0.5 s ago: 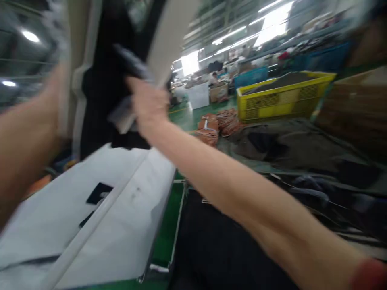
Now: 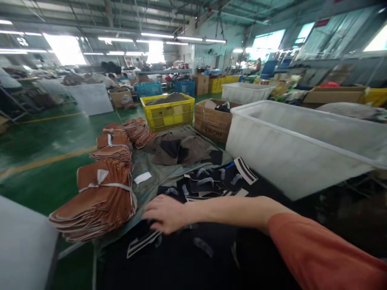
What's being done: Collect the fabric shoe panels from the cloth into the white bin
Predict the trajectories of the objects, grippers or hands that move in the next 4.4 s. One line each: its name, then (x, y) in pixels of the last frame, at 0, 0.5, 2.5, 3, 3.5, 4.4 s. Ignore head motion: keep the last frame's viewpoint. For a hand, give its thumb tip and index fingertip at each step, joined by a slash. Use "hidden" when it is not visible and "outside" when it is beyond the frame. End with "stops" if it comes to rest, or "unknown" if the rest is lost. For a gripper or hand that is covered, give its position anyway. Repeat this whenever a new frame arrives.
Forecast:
black-backed striped panel stack: (245, 170) (245, 170) (245, 170) (245, 170) (245, 168) (239, 183)
notched black shoe panel stack: (171, 192) (171, 192) (171, 192) (171, 192) (176, 196) (178, 199)
right hand: (164, 218)/(157, 208) (210, 179)/(201, 167) unknown

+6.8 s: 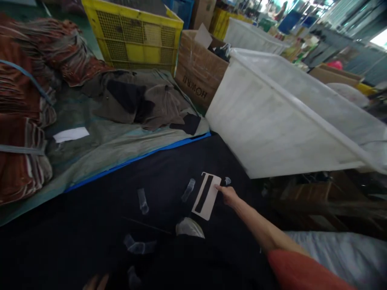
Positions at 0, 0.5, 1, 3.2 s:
beige panel with black stripes: hidden (211, 196) (218, 188) (156, 189)
long beige panel with black stripes: hidden outside (144, 259) hidden

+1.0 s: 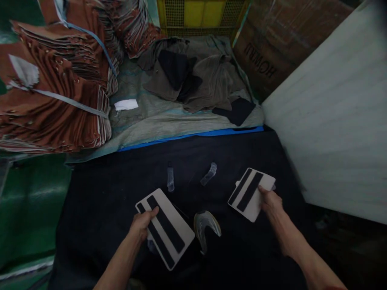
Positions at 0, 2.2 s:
beige panel with black stripes: (252, 194) (175, 181)
left hand: (161, 207)/(158, 209) outside/(79, 283)
right hand: (256, 184)/(260, 183) (182, 198)/(168, 176)

